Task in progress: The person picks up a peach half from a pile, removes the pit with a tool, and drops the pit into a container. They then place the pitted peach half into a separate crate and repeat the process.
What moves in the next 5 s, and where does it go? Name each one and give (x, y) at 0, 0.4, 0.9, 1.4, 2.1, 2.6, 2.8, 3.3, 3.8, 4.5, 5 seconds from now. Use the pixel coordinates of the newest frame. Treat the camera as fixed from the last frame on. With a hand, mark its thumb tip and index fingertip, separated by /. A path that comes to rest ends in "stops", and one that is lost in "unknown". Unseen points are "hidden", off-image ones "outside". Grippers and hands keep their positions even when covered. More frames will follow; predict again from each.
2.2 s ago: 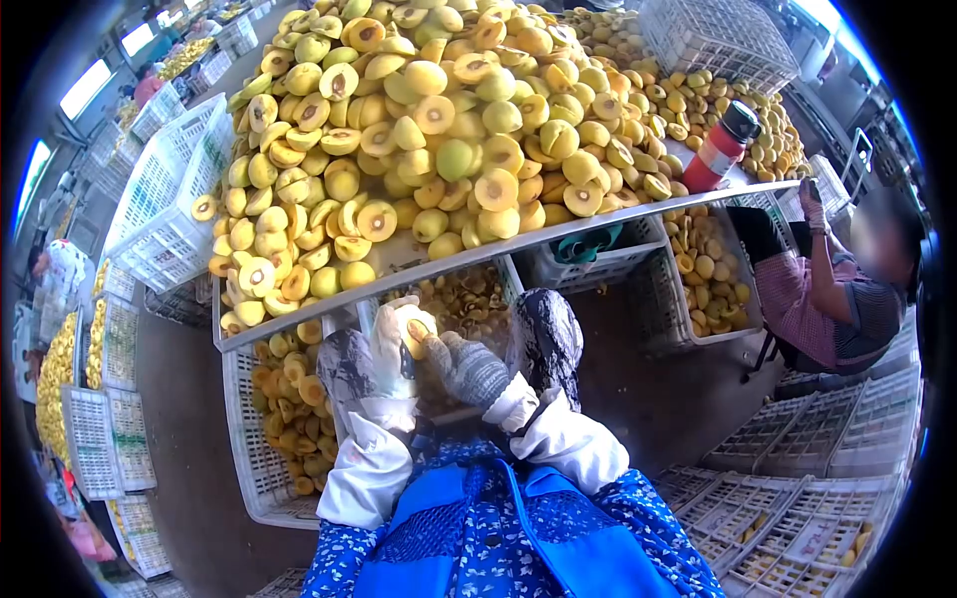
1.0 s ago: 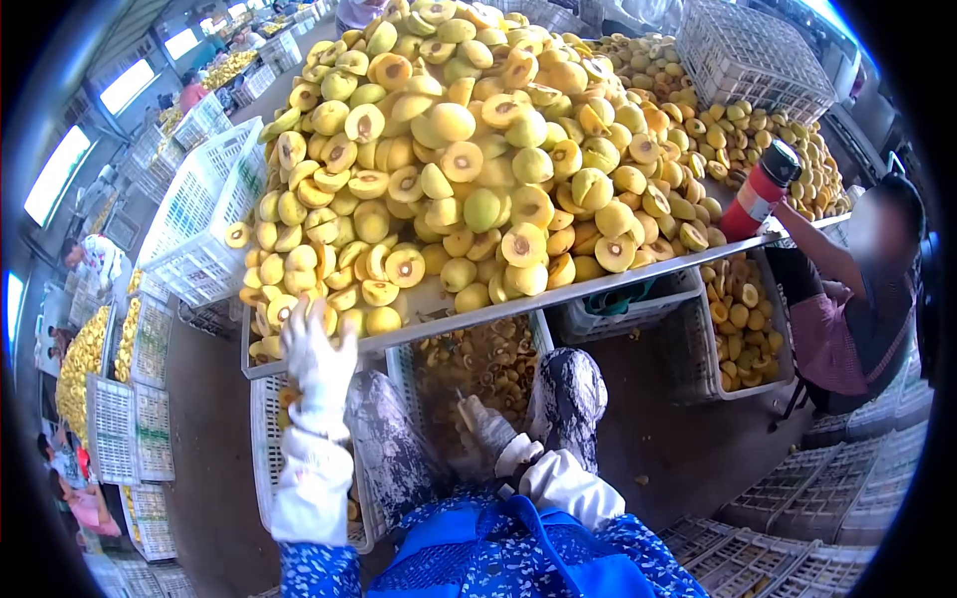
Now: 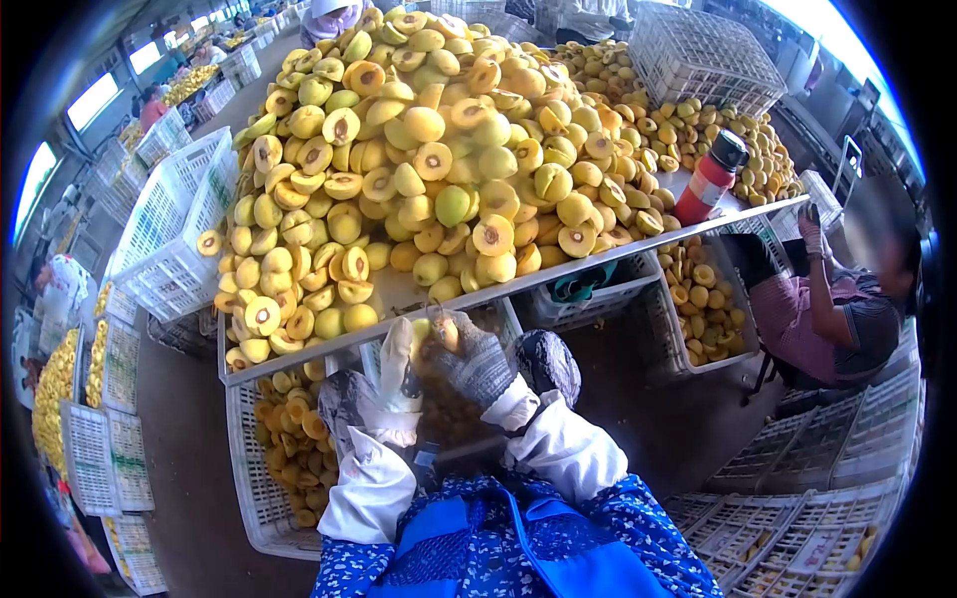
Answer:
pitting tool with wooden handle: (444, 326) (439, 346) (455, 380) (440, 385) (444, 387) (457, 402) (465, 403) (454, 432) (433, 415) (461, 381) (428, 363)
yellow peach half: (420, 336) (420, 352) (417, 364) (428, 364) (430, 371) (446, 384) (451, 385) (452, 405) hidden hidden hidden
yellow peach half: hidden hidden hidden hidden hidden hidden hidden hidden hidden (380, 279) (409, 349)
left hand: (410, 332)/(423, 321) (428, 345)/(432, 344) (411, 367)/(401, 342) (402, 357)/(418, 347) (415, 361)/(419, 353) (447, 373)/(453, 368) (460, 378)/(468, 374) (468, 401)/(473, 393) (311, 341)/(281, 321) (368, 257)/(387, 262) (369, 325)/(412, 331)
right hand: (429, 349)/(435, 316) (433, 365)/(443, 342) (447, 393)/(451, 385) (440, 393)/(442, 386) (447, 401)/(443, 391) (460, 413)/(448, 415) (464, 408)/(463, 423) (467, 421)/(476, 455) (434, 406)/(440, 438) (456, 388)/(454, 386) (440, 378)/(435, 366)

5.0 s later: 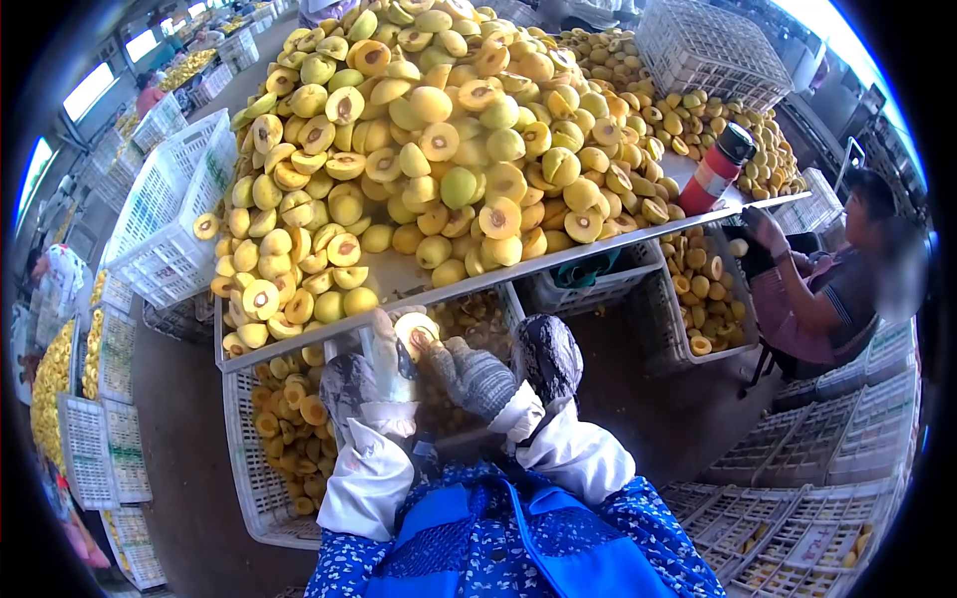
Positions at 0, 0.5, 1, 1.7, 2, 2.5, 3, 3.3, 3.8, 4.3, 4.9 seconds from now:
pitting tool with wooden handle: (432, 348) (435, 380) (445, 394) (444, 381) (460, 370) (447, 340) (467, 324) (470, 327) (458, 364) (452, 366) (461, 371)
yellow peach half: (416, 333) (425, 364) (408, 366) hidden hidden hidden hidden hidden hidden hidden hidden
yellow peach half: (360, 302) (360, 302) (360, 302) (380, 291) (393, 267) (410, 317) (436, 341) (445, 337) (430, 340) (437, 347) (452, 356)
left hand: (375, 308)/(418, 315) (394, 316)/(432, 329) (377, 332)/(412, 342) (398, 293)/(369, 270) (407, 260)/(400, 252) (380, 298)/(415, 297) (414, 321)/(438, 321) (437, 321)/(451, 324) (399, 325)/(417, 313) (410, 336)/(425, 323) (431, 334)/(443, 333)
right hand: (445, 363)/(440, 351) (449, 383)/(429, 392) (443, 379)/(426, 386) (452, 370)/(444, 402) (465, 365)/(460, 395) (454, 364)/(444, 349) (448, 346)/(461, 317) (452, 344)/(464, 331) (458, 386)/(454, 366) (454, 384)/(448, 367) (461, 385)/(456, 380)

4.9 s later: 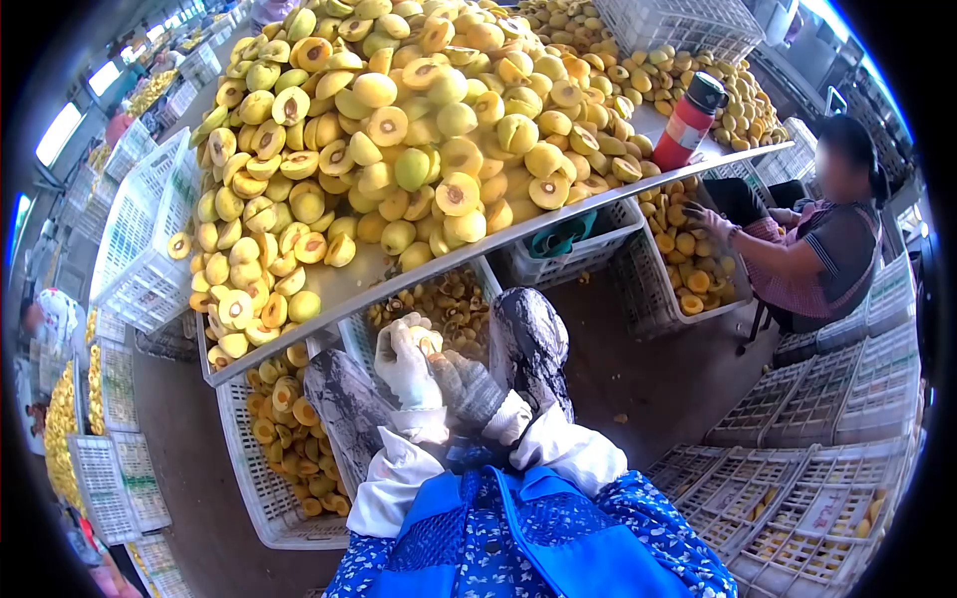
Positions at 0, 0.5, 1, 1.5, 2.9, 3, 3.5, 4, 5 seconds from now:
pitting tool with wooden handle: (432, 356) (435, 364) (430, 365) (422, 349) (420, 371) (422, 374) (427, 377) (427, 371) (434, 386)
yellow peach half: (423, 341) (436, 342) (374, 357) hidden hidden hidden hidden hidden hidden
yellow peach half: (339, 250) (339, 250) (339, 250) (346, 242) (403, 353) (405, 357) (416, 358) (410, 352) (432, 367)
left hand: (395, 322)/(408, 319) (419, 318)/(435, 322) (345, 333)/(363, 330) (356, 259)/(341, 230) (375, 355)/(392, 338) (376, 355)/(396, 341) (389, 354)/(405, 344) (393, 358)/(392, 335) (407, 349)/(427, 347)
right hand: (432, 370)/(429, 365) (439, 369)/(425, 376) (445, 347)/(428, 389) (427, 350)/(428, 378) (431, 385)/(422, 372) (436, 392)/(425, 374) (437, 399)/(426, 383) (423, 406)/(416, 379) (435, 380)/(446, 417)

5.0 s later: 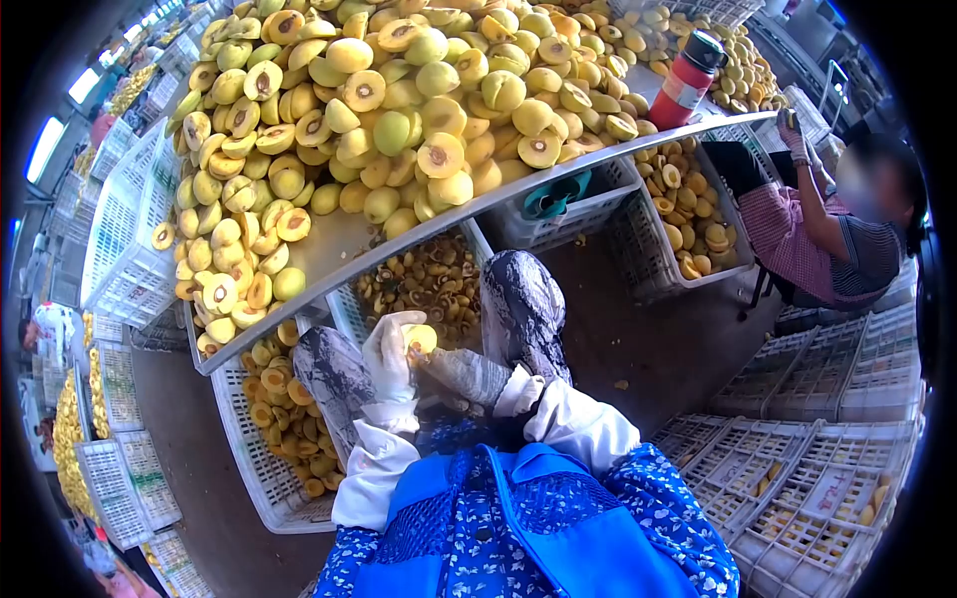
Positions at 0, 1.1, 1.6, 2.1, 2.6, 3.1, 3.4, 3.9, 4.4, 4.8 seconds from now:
pitting tool with wooden handle: (422, 360) (414, 348) (416, 350) (415, 356) (429, 326) (393, 313) (400, 323) (422, 332) (417, 350) (418, 348)
yellow peach half: (419, 339) (292, 385) hidden hidden hidden hidden hidden hidden hidden hidden
yellow peach half: (293, 224) (293, 224) (300, 235) (309, 249) (323, 270) (371, 308) (381, 313) (406, 318) (396, 318) hidden
left hand: (392, 322)/(414, 318) (265, 369)/(276, 361) (309, 222)/(303, 192) (300, 247)/(304, 232) (321, 261)/(336, 241) (338, 291)/(371, 281) (353, 296)/(377, 291) (397, 286)/(414, 293) (365, 289)/(401, 288) (264, 307)/(241, 301)
right hand: (422, 353)/(436, 392) (405, 345)/(406, 371) (409, 341)/(408, 367) (403, 344)/(406, 364) (425, 332)/(424, 332) (410, 340)/(394, 313) (403, 338)/(396, 340) (407, 344)/(399, 355) (425, 329)/(404, 342) (416, 334)/(418, 364)

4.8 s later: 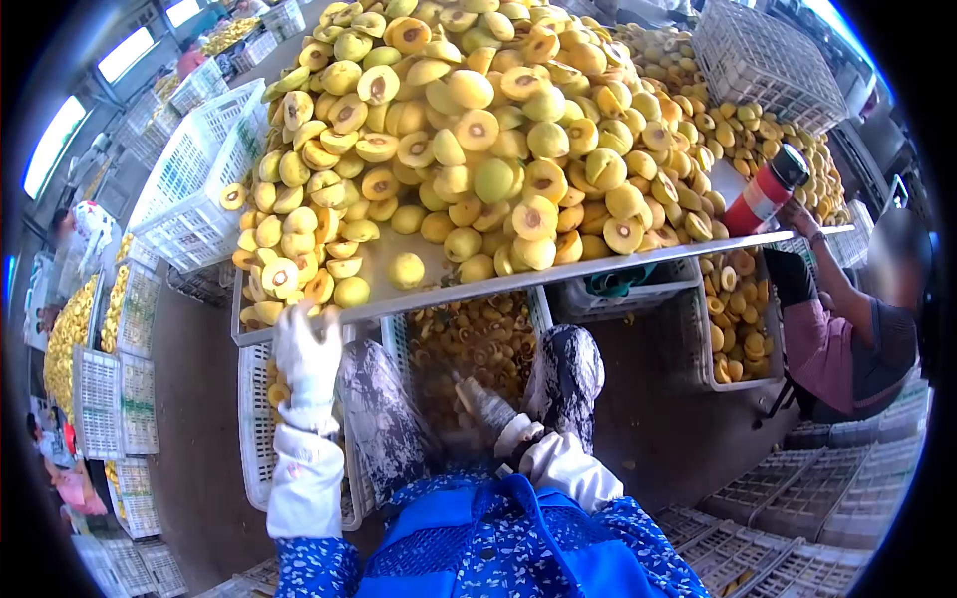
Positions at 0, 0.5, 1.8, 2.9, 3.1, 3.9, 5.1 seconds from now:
pitting tool with wooden handle: (462, 390) (487, 362) (469, 392) (464, 407) (459, 428) (451, 405) (473, 391)
yellow peach half: (407, 271) (407, 263) (468, 376) (456, 379) (437, 370) (456, 390) hidden
left hand: (329, 312)/(307, 298) (402, 256)/(413, 242) (450, 348)/(476, 360) (426, 341)/(472, 359) (407, 336)/(446, 343) (428, 347)/(466, 363) (316, 344)/(305, 340)
right hand: (465, 377)/(457, 404) (491, 365)/(480, 375) (483, 389)/(476, 419) (479, 423)/(465, 412) (475, 433)/(470, 438) (460, 417)/(449, 420) (466, 393)/(462, 396)

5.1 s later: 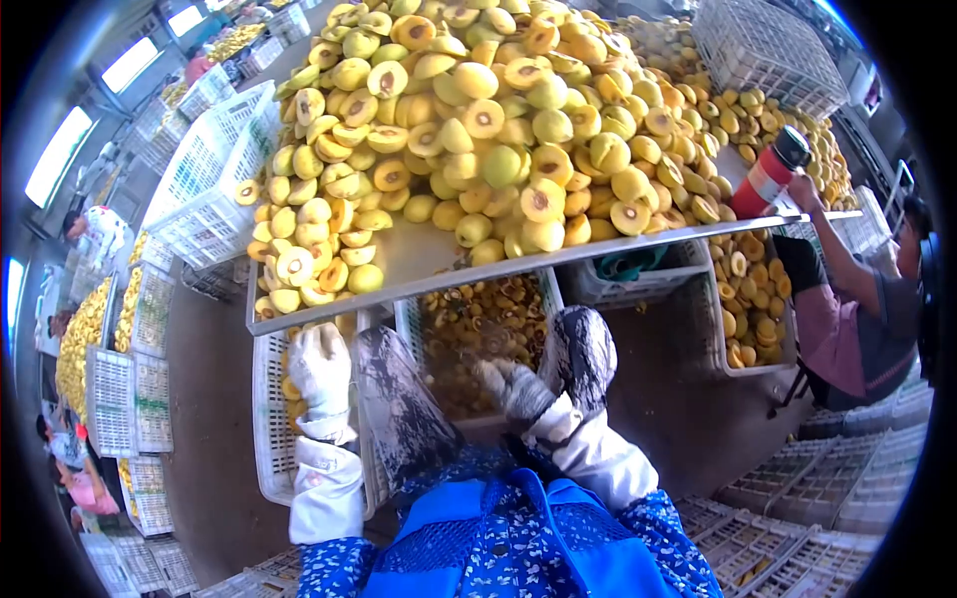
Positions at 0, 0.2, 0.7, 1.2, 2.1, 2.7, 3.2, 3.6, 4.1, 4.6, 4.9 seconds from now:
pitting tool with wooden handle: (486, 372) (469, 386) (486, 364) (560, 325) (478, 363) (496, 370) (477, 391) (467, 331) (469, 362) (483, 359) (491, 348)
yellow peach half: hidden hidden (379, 252) (532, 331) (473, 345) (499, 354) (466, 349) (445, 339) hidden hidden hidden
yellow peach half: (365, 278) (365, 278) (365, 278) (365, 278) (365, 278) (365, 278) (365, 278) (365, 278) (365, 278) (378, 273) (386, 254)
left hand: (330, 325)/(320, 322) (335, 278)/(314, 257) (380, 254)/(370, 228) (527, 349)/(516, 295) (443, 325)/(464, 321) (479, 326)/(500, 337) (442, 322)/(469, 325) (434, 321)/(450, 328) (308, 296)/(281, 281) (392, 277)/(371, 252) (358, 238)/(385, 237)
right hand: (479, 373)/(475, 378) (466, 384)/(473, 389) (478, 360)/(474, 365) (542, 320)/(530, 318) (479, 382)/(474, 367) (506, 377)/(494, 403) (492, 390)/(477, 412) (459, 353)/(468, 332) (459, 372)/(456, 370) (468, 376)/(471, 368) (486, 359)/(487, 346)

